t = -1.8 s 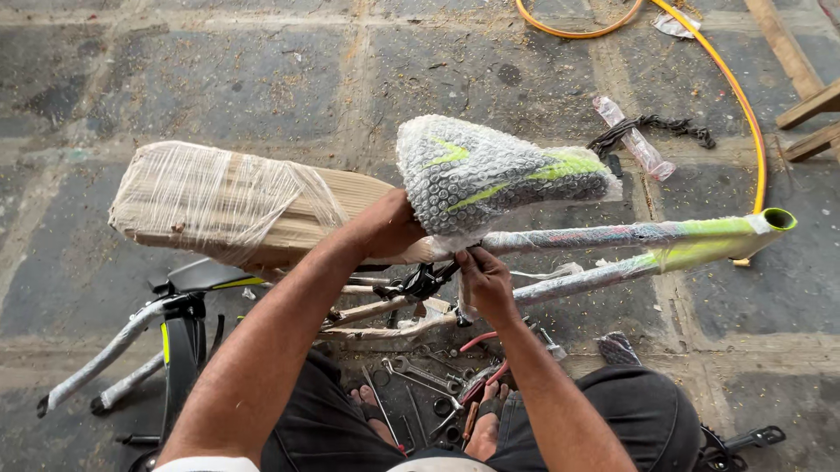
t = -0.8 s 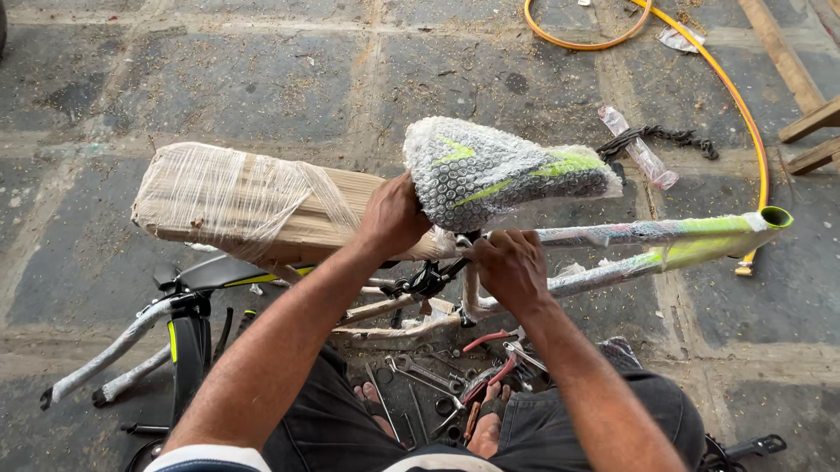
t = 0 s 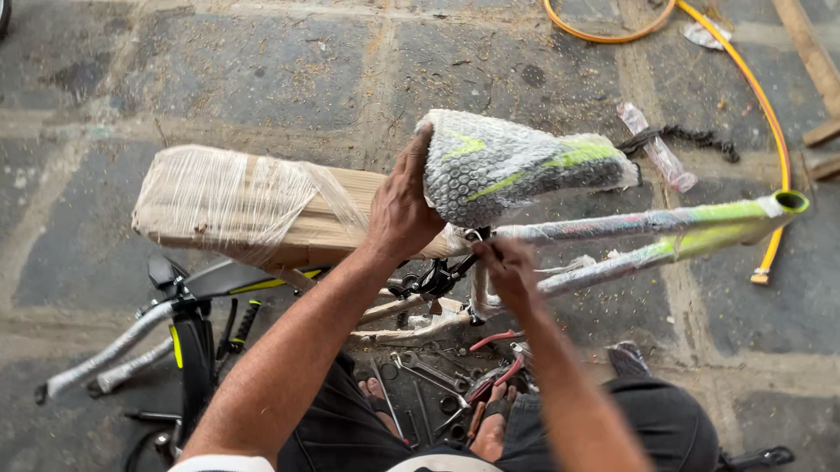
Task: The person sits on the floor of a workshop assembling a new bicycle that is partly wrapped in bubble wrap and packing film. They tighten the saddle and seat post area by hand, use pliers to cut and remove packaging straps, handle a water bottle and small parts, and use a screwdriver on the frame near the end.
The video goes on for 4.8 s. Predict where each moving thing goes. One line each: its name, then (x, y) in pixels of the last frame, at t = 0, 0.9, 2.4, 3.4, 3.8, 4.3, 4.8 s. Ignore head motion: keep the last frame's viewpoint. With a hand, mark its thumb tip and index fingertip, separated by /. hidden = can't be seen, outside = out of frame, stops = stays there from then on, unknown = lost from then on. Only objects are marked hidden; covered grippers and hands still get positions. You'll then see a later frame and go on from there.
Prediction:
wrapped bicycle frame with saddle and rear rack: (455, 241) (448, 250) (438, 256) (439, 260) (429, 267) stops
offset ring spanner: hidden (574, 212) hidden (571, 249) hidden hidden hidden
left hand: (453, 197)/(422, 124) (454, 203)/(415, 128) (439, 214)/(404, 137) (432, 216)/(396, 142) (433, 218)/(397, 146) (429, 222)/(392, 148) (423, 217)/(388, 142)
right hand: (475, 249)/(472, 257) (490, 252)/(495, 258) (474, 264)/(487, 268) (472, 272)/(488, 274) (450, 272)/(455, 286) (448, 277)/(446, 285) (451, 271)/(449, 278)

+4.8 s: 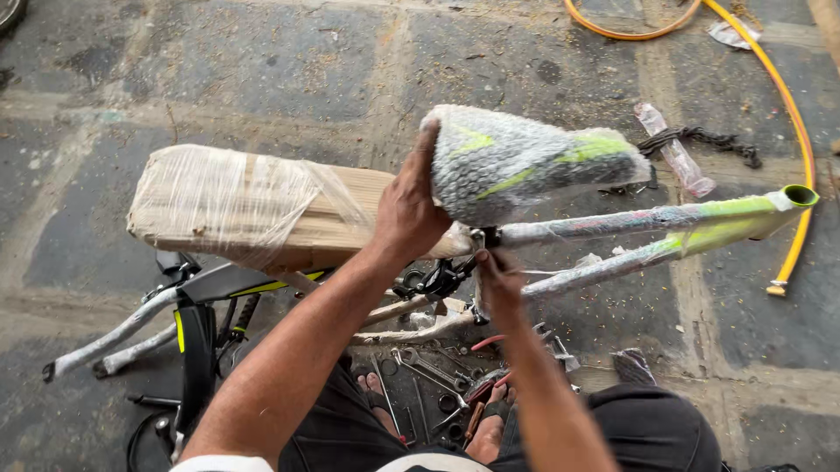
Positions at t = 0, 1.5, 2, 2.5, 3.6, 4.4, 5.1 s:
wrapped bicycle frame with saddle and rear rack: (462, 240) (465, 255) (464, 257) (463, 255) (463, 251) (461, 253) (459, 257)
offset ring spanner: hidden (595, 233) hidden hidden hidden (592, 255) (584, 253)
left hand: (457, 194)/(426, 118) (467, 213)/(432, 131) (477, 210)/(440, 126) (476, 212)/(438, 128) (469, 203)/(428, 123) (469, 212)/(429, 129) (457, 219)/(424, 133)
right hand: (481, 253)/(479, 260) (497, 261)/(500, 250) (499, 266)/(508, 269) (495, 264)/(504, 268) (495, 260)/(508, 261) (490, 259)/(497, 264) (477, 250)/(478, 252)

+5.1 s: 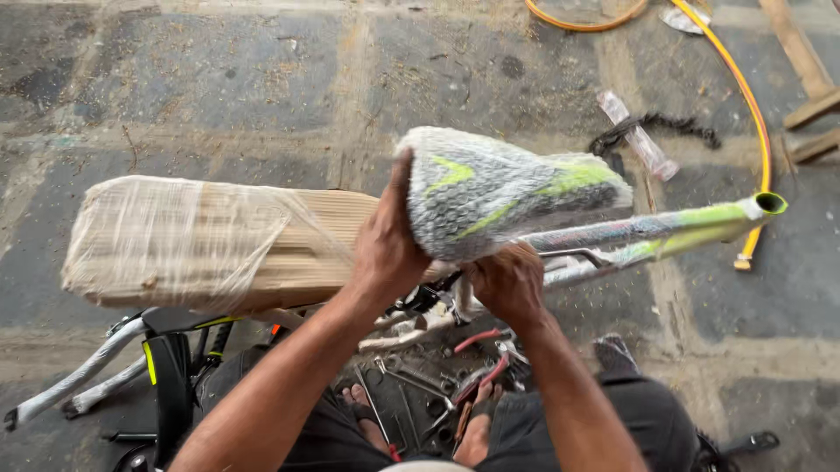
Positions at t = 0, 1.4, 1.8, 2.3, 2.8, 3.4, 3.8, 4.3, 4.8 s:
wrapped bicycle frame with saddle and rear rack: (444, 269) (449, 214) (449, 133) (440, 53) outside outside outside outside outside
offset ring spanner: (564, 253) (752, 230) (734, 179) (685, 73) (521, 5) outside outside outside (428, 11)
left hand: (439, 231)/(398, 150) (423, 187)/(389, 112) (439, 124)/(398, 25) (422, 57)/outside outside outside outside outside outside
right hand: (461, 258)/(462, 260) (836, 254)/(770, 225) (803, 184)/(752, 190) (712, 63)/(684, 69) (439, 27)/(447, 34) outside/(365, 11) outside (375, 16)/(382, 20) (382, 32)/(391, 40)

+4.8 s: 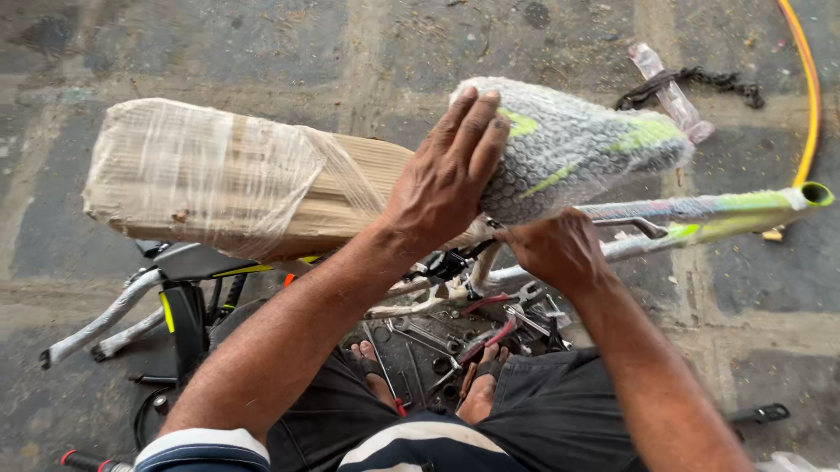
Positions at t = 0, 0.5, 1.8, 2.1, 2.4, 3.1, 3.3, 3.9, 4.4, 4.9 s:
wrapped bicycle frame with saddle and rear rack: (478, 233) (447, 178) (443, 212) (440, 178) (457, 225) (459, 217) (452, 212) (461, 212) stops
left hand: (475, 164)/(497, 116) (456, 127)/(467, 91) (470, 167)/(495, 124) (439, 233)/(461, 196) (367, 236)/(366, 215) (413, 208)/(406, 194) (402, 198)/(390, 182) (399, 194)/(390, 176) (395, 202)/(382, 180) (402, 201)/(381, 181)
right hand: (511, 241)/(525, 251) (473, 191)/(484, 196) (545, 167)/(543, 175) (484, 172)/(479, 176) (470, 207)/(462, 204) (477, 196)/(462, 203) (477, 196)/(463, 203) (506, 198)/(492, 207) (496, 200)/(483, 213) (473, 187)/(463, 203)

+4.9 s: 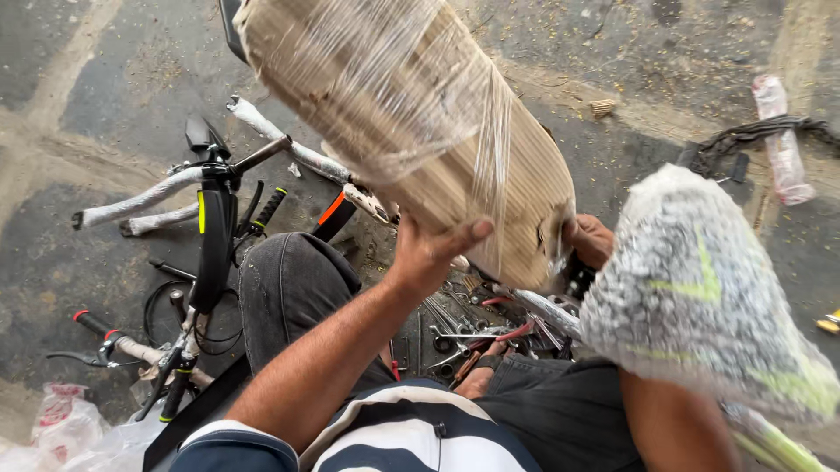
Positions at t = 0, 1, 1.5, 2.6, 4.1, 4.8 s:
wrapped bicycle frame with saddle and rear rack: (541, 249) (589, 247) (604, 235) (582, 237) (609, 247) (610, 236)
red-handled pliers: (512, 323) (512, 323) (512, 323) (506, 298) (643, 367) (552, 356)
scrap of clear packing film: hidden hidden hidden hidden (563, 336) (493, 348)
left hand: (484, 227)/(459, 183) (542, 257)/(528, 190) (496, 197)/(484, 159) (403, 189)/(407, 167) (554, 146)/(566, 126) (535, 151)/(531, 149)
right hand: (561, 216)/(539, 228) (680, 270)/(677, 261) (688, 275)/(680, 255) (513, 291)/(545, 321) (597, 380)/(622, 367) (522, 374)/(525, 365)

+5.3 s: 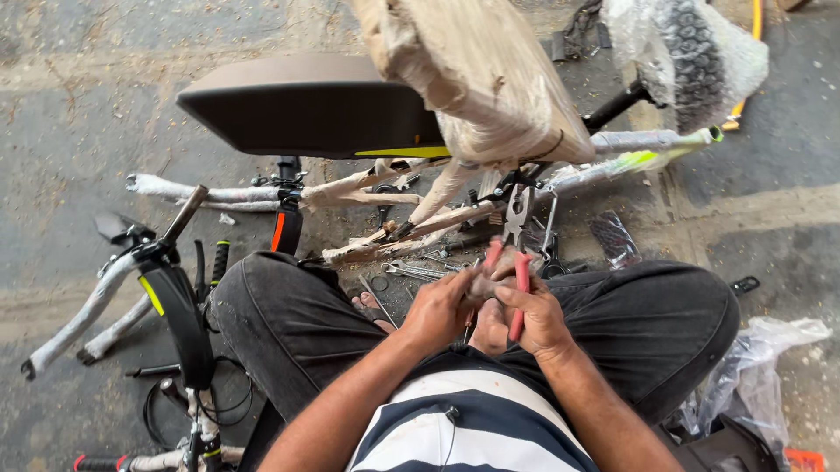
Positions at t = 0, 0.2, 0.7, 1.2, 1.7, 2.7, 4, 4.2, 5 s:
red-handled pliers: (512, 252) (528, 253) (507, 265) (494, 295) (537, 265) (564, 204) (548, 213) stops
scrap of clear packing film: (483, 282) (483, 278) (156, 303) hidden hidden hidden hidden hidden hidden
left hand: (478, 301)/(480, 270) (459, 296)/(461, 293) (111, 304)/(101, 303) (164, 287)/(141, 279) (528, 281)/(522, 266) (548, 191)/(563, 196) (528, 223)/(565, 209) (527, 224)/(562, 211) (528, 210)/(557, 209)
right hand: (503, 293)/(500, 273) (526, 281)/(528, 258) (495, 297)/(496, 284) (495, 328)/(526, 262) (526, 298)/(522, 285) (543, 228)/(565, 197) (522, 261)/(545, 218) (521, 261)/(542, 220) (520, 253)/(533, 218)

